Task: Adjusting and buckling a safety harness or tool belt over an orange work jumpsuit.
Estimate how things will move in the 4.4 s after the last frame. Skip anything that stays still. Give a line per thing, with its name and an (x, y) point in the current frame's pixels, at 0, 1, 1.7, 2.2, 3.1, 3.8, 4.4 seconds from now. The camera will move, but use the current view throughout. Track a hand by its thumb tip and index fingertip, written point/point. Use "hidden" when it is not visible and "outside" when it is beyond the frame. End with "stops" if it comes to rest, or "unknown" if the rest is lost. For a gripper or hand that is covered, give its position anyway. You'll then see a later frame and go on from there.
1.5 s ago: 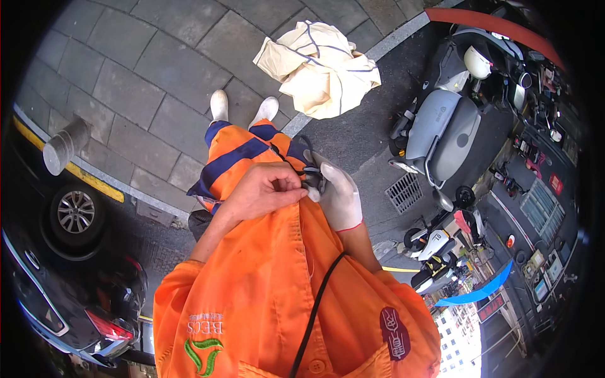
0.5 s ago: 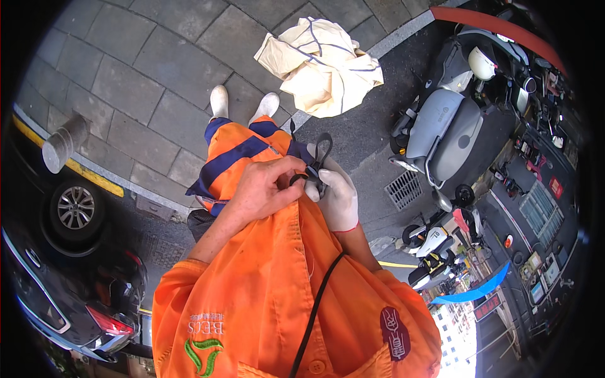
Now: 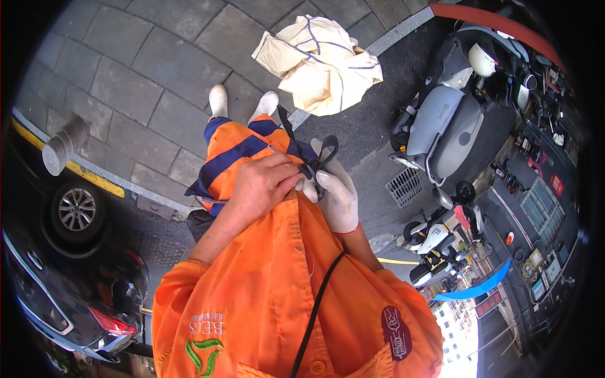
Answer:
black webbing belt with buckle: (310, 168) (297, 169) (298, 175) (303, 180) (304, 179) (306, 176) (309, 176)
left hand: (300, 176)/(293, 173) (290, 176)/(287, 165) (272, 170)/(272, 165) (283, 176)/(289, 154) (291, 186)/(284, 172) (290, 180)/(288, 175) (293, 181)/(294, 174)
right hand: (324, 174)/(307, 153) (299, 188)/(306, 157) (312, 189)/(312, 155) (324, 185)/(307, 157) (322, 183)/(306, 154) (325, 176)/(305, 159) (321, 179)/(305, 169)

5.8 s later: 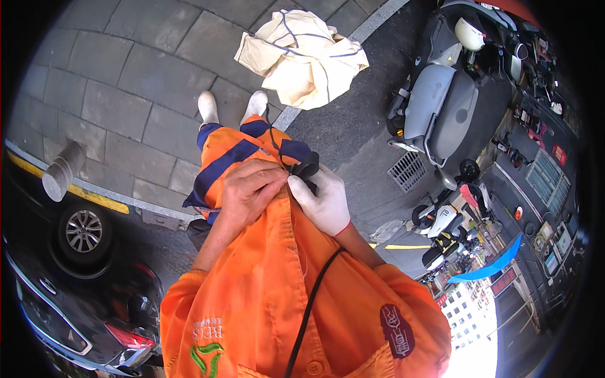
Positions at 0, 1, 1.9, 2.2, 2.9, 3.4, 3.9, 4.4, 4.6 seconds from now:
black webbing belt with buckle: (301, 170) (290, 177) (291, 172) (290, 173) (291, 172) (288, 179) (282, 170) (281, 167) (278, 164)
left hand: (281, 180)/(282, 172) (284, 187)/(284, 177) (279, 180)/(277, 170) (278, 181)/(276, 173) (273, 179)/(277, 172) (274, 185)/(277, 175) (266, 179)/(265, 171) stops
right hand: (291, 181)/(296, 177) (300, 171)/(296, 191) (283, 179)/(291, 181) (283, 182)/(292, 184) (281, 179)/(290, 182) (277, 192)/(286, 188) (287, 183)/(293, 173) (316, 178)/(296, 186) (321, 189)/(292, 171)

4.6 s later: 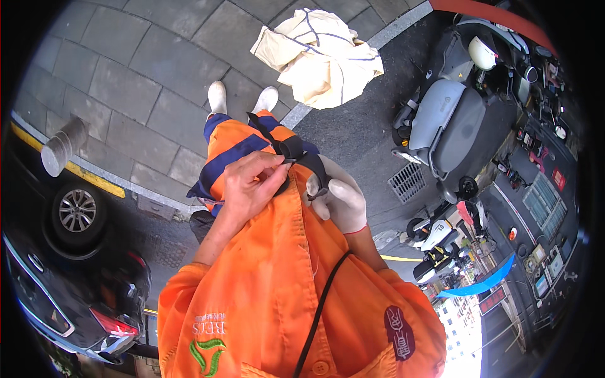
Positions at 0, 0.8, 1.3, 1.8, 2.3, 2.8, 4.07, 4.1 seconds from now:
black webbing belt with buckle: (295, 155) (298, 150) (296, 148) (301, 152) (298, 165) (289, 153) (294, 176) (295, 174)
left hand: (284, 167)/(281, 160) (284, 159)/(281, 152) (285, 156)/(280, 151) (293, 160)/(288, 148) (292, 167)/(293, 138) (293, 162)/(283, 133) (285, 169)/(281, 150) (291, 176)/(289, 154)
right hand: (338, 183)/(307, 164) (312, 164)/(315, 146) (311, 172)/(314, 165) (307, 169)/(314, 166) (310, 173)/(313, 169) (301, 177)/(308, 177) (314, 185)/(322, 189) (312, 187)/(320, 190)

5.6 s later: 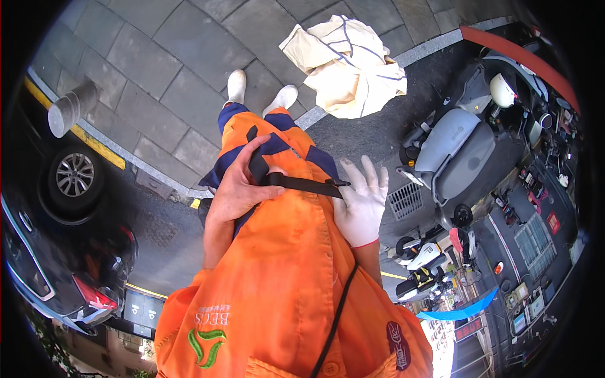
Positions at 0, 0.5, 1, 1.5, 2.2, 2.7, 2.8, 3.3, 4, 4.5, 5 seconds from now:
black webbing belt with buckle: (295, 183) (298, 211) (301, 206) (311, 200) (305, 187) (304, 191) (307, 196) (295, 190) (299, 198) (288, 189) (291, 197)
left hand: (283, 191)/(270, 140) (293, 229)/(309, 180) (296, 221)/(308, 177) (299, 208)/(305, 165) (300, 193)/(298, 163) (303, 201)/(298, 166) (302, 201)/(296, 165) (300, 200)/(294, 165) (280, 193)/(282, 178) (264, 160)/(270, 165) (266, 164)/(271, 170)
right hand: (340, 196)/(341, 193) (316, 228)/(315, 195) (318, 217)/(312, 212) (339, 209)/(339, 193) (326, 201)/(331, 186) (333, 197)/(339, 198) (337, 207)/(341, 207) (312, 200)/(318, 191) (343, 213)/(343, 208) (323, 197)/(326, 172) (326, 206)/(319, 203)

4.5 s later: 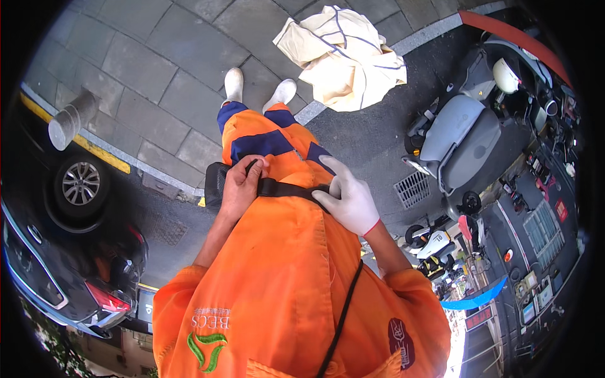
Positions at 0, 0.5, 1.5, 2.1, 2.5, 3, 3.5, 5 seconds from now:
black webbing belt with buckle: (286, 190) (289, 198) (287, 190) (293, 190) (291, 191) (289, 188) (285, 179) (231, 167)
left hand: (261, 161)/(267, 166) (263, 166)/(268, 171) (256, 160)/(263, 166) (257, 160)/(263, 166) (255, 164)/(261, 169) (255, 159)/(262, 166) (231, 151)/(234, 147) (197, 130)/(209, 130)
right hand: (322, 196)/(324, 171) (324, 207)/(317, 204) (317, 208)/(310, 178) (344, 209)/(337, 187) (346, 208)/(331, 185) (328, 176)/(314, 171) (364, 166)/(339, 169) (253, 185)/(256, 172)

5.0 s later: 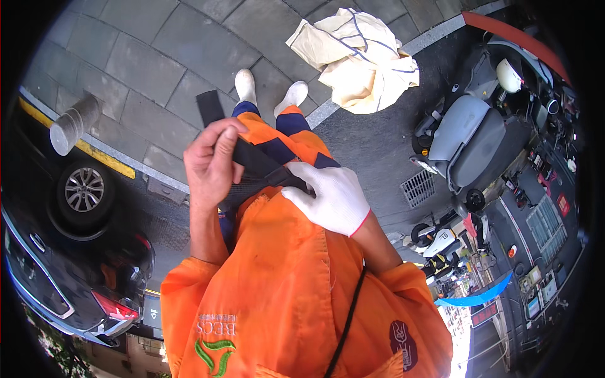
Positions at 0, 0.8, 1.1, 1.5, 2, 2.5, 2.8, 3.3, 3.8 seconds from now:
black webbing belt with buckle: (269, 170) (297, 169) (327, 184) (301, 165) (296, 180) (269, 177) (263, 175) (266, 196) (299, 204)
left hand: (233, 130)/(245, 130) (301, 112)/(315, 119) (395, 100)/(407, 107) (228, 112)/(248, 109) (212, 135)/(243, 116) (175, 125)/(197, 108) (170, 113)/(192, 100) (177, 155)/(185, 141) (306, 229)/(315, 181)
right hand: (292, 189)/(293, 175) (288, 180)/(309, 168) (301, 176)/(325, 173) (319, 179)/(329, 152) (296, 190)/(314, 169) (281, 187)/(294, 162) (284, 189)/(279, 154) (299, 211)/(292, 198) (308, 212)/(305, 191)

